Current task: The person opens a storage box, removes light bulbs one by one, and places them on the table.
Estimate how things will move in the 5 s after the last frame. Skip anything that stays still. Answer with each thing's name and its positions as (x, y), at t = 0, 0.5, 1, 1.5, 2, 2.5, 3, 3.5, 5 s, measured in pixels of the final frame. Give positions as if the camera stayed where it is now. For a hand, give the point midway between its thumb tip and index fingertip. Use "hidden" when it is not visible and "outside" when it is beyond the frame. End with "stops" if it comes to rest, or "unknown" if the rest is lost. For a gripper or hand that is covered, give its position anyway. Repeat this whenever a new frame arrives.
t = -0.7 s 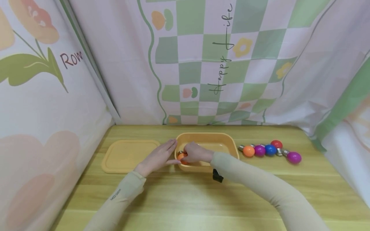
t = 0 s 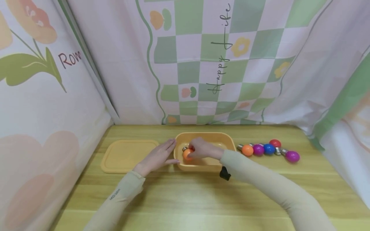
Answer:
orange light bulb: (188, 154) (200, 149) (214, 147) (235, 146) (258, 151) (270, 158) (272, 163) (271, 164) (267, 162)
red light bulb: (191, 147) (205, 144) (221, 142) (244, 142) (268, 148) hidden hidden hidden hidden
right hand: (198, 156) (209, 151) (222, 148) (242, 146) (265, 152) (278, 160) (281, 162) stops

